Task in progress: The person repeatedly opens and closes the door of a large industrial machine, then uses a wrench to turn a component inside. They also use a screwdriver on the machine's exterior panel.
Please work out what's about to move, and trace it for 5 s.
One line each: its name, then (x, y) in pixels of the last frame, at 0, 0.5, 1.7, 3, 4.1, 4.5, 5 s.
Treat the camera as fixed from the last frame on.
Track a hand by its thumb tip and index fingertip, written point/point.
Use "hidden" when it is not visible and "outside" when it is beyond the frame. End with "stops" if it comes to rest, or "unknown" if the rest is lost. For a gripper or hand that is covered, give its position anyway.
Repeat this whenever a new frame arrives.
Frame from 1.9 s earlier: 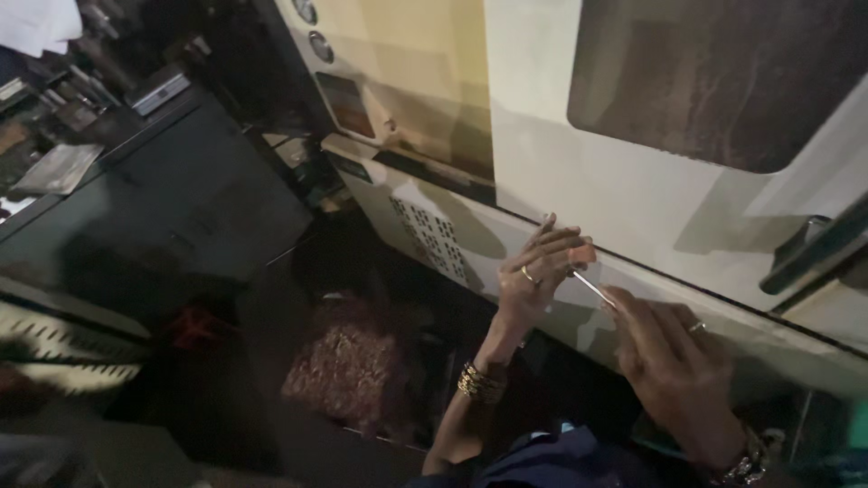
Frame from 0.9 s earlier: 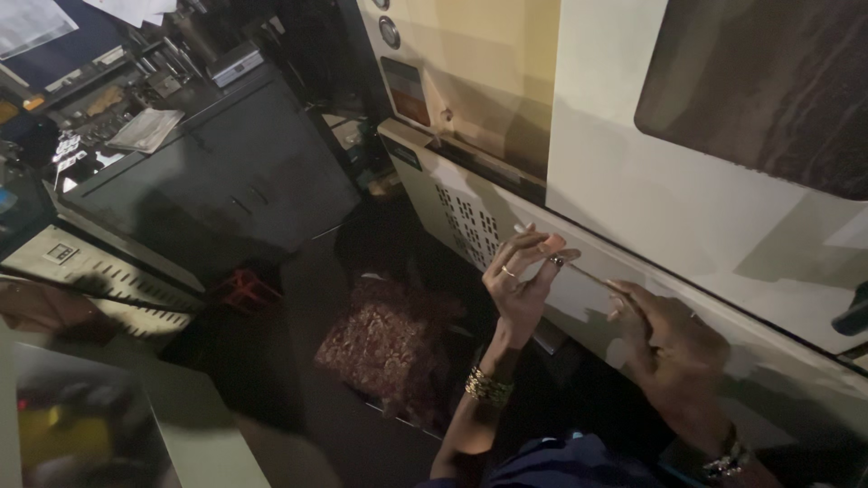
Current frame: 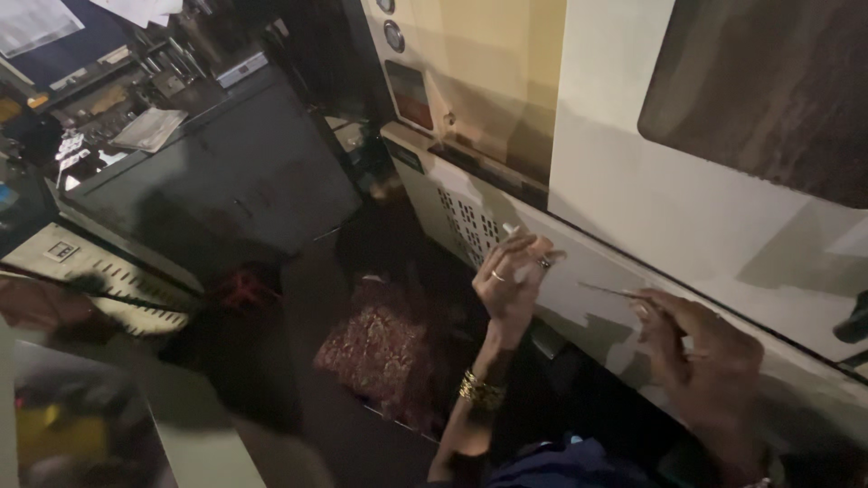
small shiny metal tube: (528, 247) (528, 260) (548, 292) (520, 265) (543, 261) (553, 290) (537, 248)
thin metal rod tool: (617, 294) (590, 292) (602, 298) (603, 365) (597, 287) (608, 297) (640, 399)
left hand: (549, 254)/(537, 249) (555, 260)/(541, 257) (565, 291)/(568, 285) (545, 262)/(544, 258) (574, 277)/(572, 260) (573, 299)/(588, 293) (552, 255)/(574, 246)
right hand: (647, 311)/(644, 291) (605, 318)/(610, 294) (624, 318)/(617, 307) (646, 375)/(638, 351) (609, 303)/(615, 286) (632, 308)/(630, 289) (691, 377)/(668, 352)

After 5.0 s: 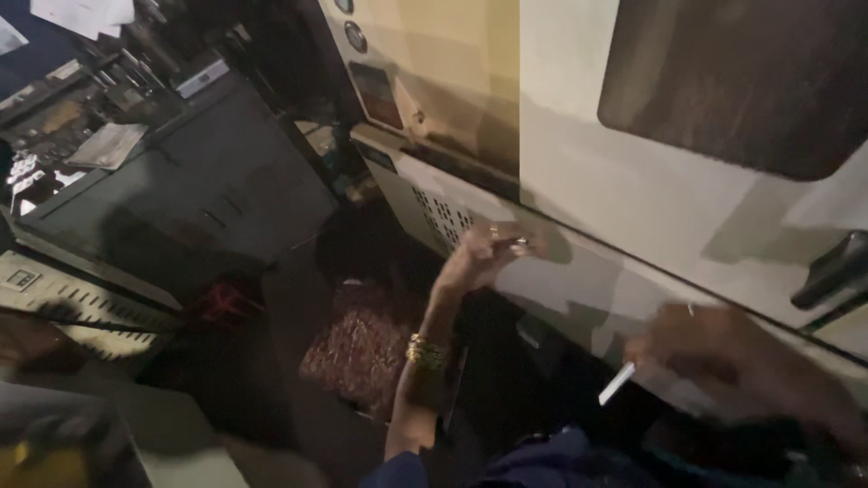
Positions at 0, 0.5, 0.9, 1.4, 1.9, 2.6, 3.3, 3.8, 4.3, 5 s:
small shiny metal tube: (510, 244) (537, 256) (502, 217) (477, 203) (496, 212) (505, 232) (527, 262) (517, 264) (520, 265) (521, 271)
thin metal rod tool: (618, 382) (630, 335) (583, 333) (587, 305) (566, 252) (557, 258) (558, 283) (607, 287) (548, 286) (596, 263)
left hand: (526, 250)/(546, 239) (560, 273)/(561, 255) (519, 215)/(518, 201) (486, 200)/(485, 188) (514, 207)/(507, 194) (533, 226)/(532, 221) (564, 251)/(564, 231) (546, 251)/(549, 242) (558, 249)/(557, 240) (556, 255)/(561, 245)
right hand: (664, 357)/(641, 335) (667, 334)/(656, 319) (613, 333)/(607, 318) (610, 311)/(599, 296) (583, 268)/(592, 254) (554, 269)/(565, 250) (569, 307)/(575, 277) (620, 309)/(627, 277) (559, 310)/(562, 291) (590, 300)/(597, 280)

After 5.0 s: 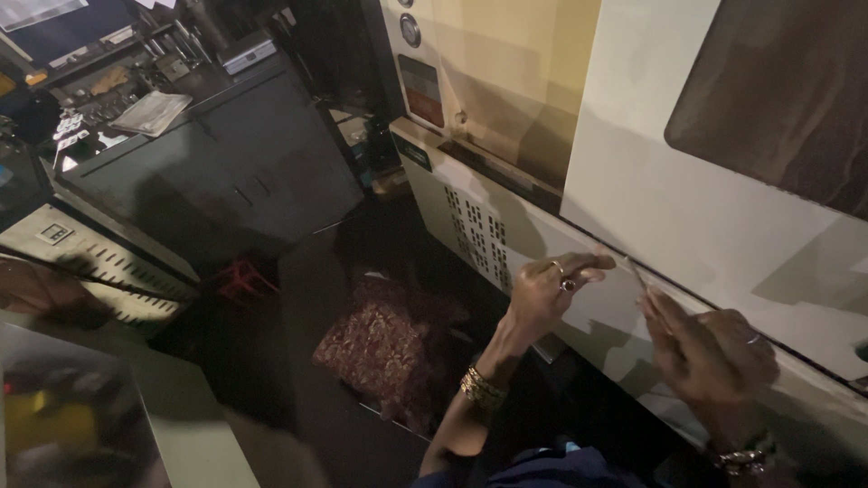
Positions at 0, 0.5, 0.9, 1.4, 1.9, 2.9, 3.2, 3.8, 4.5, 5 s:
small shiny metal tube: (559, 283) (559, 285) (564, 285) (561, 289) (574, 273) (589, 292) (544, 273) (592, 286) (575, 276) (593, 239)
thin metal rod tool: (642, 285) (600, 319) (612, 318) (660, 319) (626, 315) (646, 326) (650, 326) (658, 327) (753, 270) (680, 283)
left hand: (598, 271)/(605, 262) (609, 278)/(608, 263) (606, 276)/(609, 261) (599, 276)/(606, 263) (628, 273)/(631, 250) (640, 291)/(641, 269) (582, 259)/(590, 251) (633, 276)/(638, 266) (616, 266)/(620, 261) (631, 238)/(644, 218)
right hand: (630, 322)/(642, 302) (607, 342)/(609, 314) (637, 353)/(644, 324) (682, 351)/(688, 324) (631, 333)/(638, 306) (651, 342)/(660, 324) (766, 334)/(775, 317) (672, 348)/(672, 321) (740, 317)/(757, 282) (700, 292)/(700, 282)

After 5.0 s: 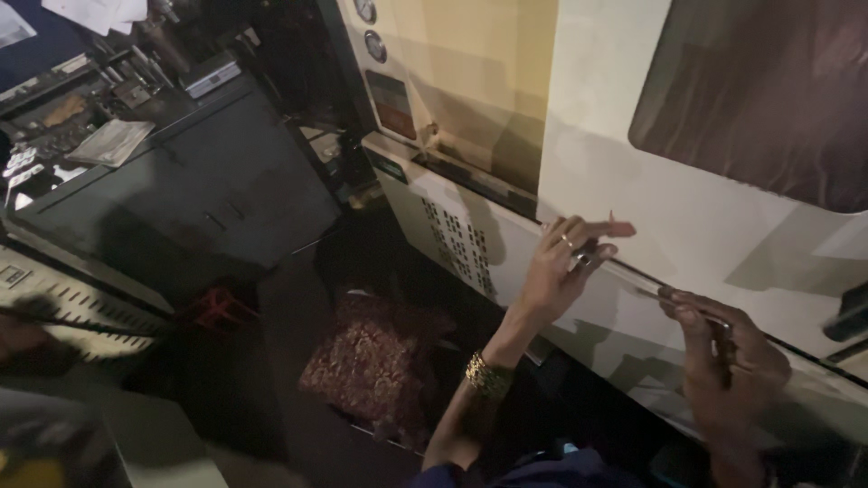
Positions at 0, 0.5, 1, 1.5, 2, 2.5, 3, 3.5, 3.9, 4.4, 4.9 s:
small shiny metal tube: (575, 255) (675, 264) (782, 399) outside outside outside (790, 357) (611, 239) (486, 238) (478, 235) (550, 218)
thin metal rod tool: (667, 297) (707, 350) outside hidden hidden hidden hidden hidden hidden hidden hidden
red-handled deburring tool: hidden hidden hidden hidden hidden outside outside (730, 327) (588, 257) (584, 244) (674, 251)
left hand: (614, 251)/(625, 231) (720, 268)/(741, 258) (813, 426)/(813, 442) outside outside outside (803, 397)/(819, 389) (627, 253)/(639, 247) (507, 244)/(513, 236) (507, 241)/(510, 225) (564, 238)/(591, 218)
right hand: (688, 305)/(686, 294) (732, 366)/(735, 356) outside outside outside outside outside (738, 358)/(747, 322) (598, 266)/(573, 246) (590, 248)/(559, 233) (660, 268)/(661, 241)

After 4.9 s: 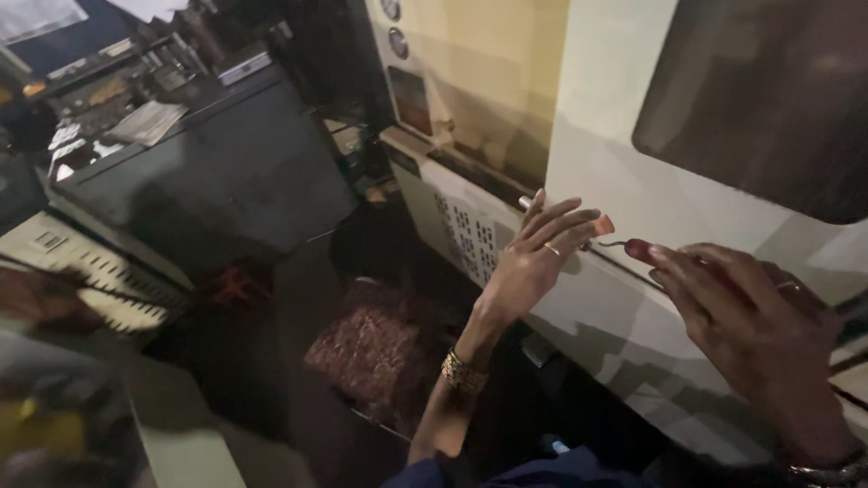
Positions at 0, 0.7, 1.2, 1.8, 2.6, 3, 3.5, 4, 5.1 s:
small shiny metal tube: (553, 224) (569, 237) (555, 236) (569, 245) (565, 262) (553, 258) (564, 262) (557, 243) (570, 245)
red-handled deburring tool: (678, 266) (666, 294) (670, 349) (662, 307) (644, 293) (656, 382) (682, 368) (666, 343) (689, 280)
left hand: (567, 246)/(595, 226) (598, 266)/(626, 242) (577, 251)/(585, 245) (588, 270)/(603, 258) (576, 285)/(599, 271) (576, 283)/(593, 276) (586, 269)/(589, 255) (581, 254)/(580, 241) (595, 264)/(623, 247)
right hand: (663, 283)/(665, 253) (669, 333)/(651, 275) (661, 355)/(643, 333) (686, 340)/(661, 303) (688, 339)/(635, 289) (640, 379)/(615, 368) (672, 392)/(671, 346) (666, 352)/(662, 324) (706, 308)/(659, 270)

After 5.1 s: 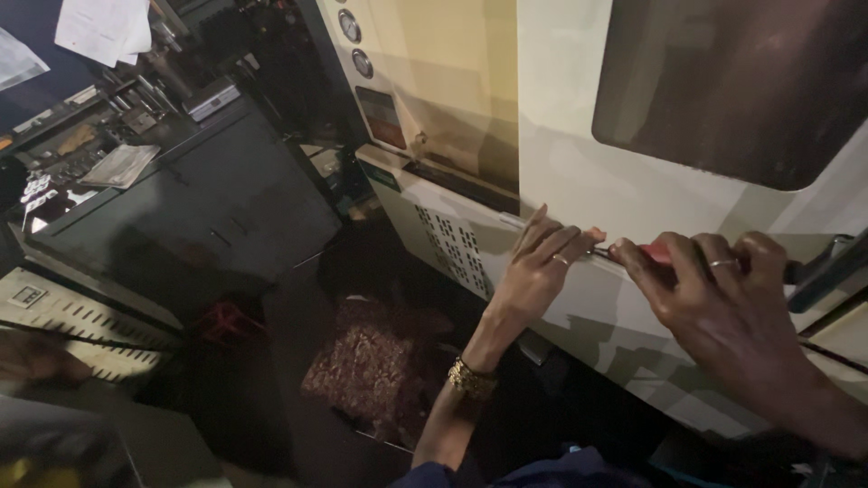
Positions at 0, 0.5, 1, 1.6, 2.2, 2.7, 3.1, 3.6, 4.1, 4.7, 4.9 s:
small shiny metal tube: (548, 236) (529, 237) (538, 241) (537, 245) (532, 245) (528, 249) (525, 248) (522, 247) (516, 241) (545, 264) (610, 303)
red-handled deburring tool: (665, 255) (661, 371) (675, 277) (650, 283) (655, 281) (662, 357) (635, 292) (621, 281) (657, 354) (694, 373) outside
left hand: (575, 251)/(598, 231) (566, 246)/(579, 238) (561, 253)/(579, 244) (566, 255)/(576, 246) (565, 265)/(575, 251) (552, 261)/(568, 254) (546, 258)/(548, 248) (554, 260)/(565, 250) (549, 252)/(553, 244) (565, 261)/(573, 246) (630, 305)/(644, 296)
right hand: (684, 280)/(635, 249) (653, 360)/(626, 344) (698, 316)/(659, 273) (670, 316)/(631, 275) (648, 300)/(618, 257) (645, 349)/(609, 339) (650, 320)/(632, 284) (639, 311)/(602, 268) (636, 346)/(609, 328) (683, 376)/(682, 359) (808, 487)/(829, 480)

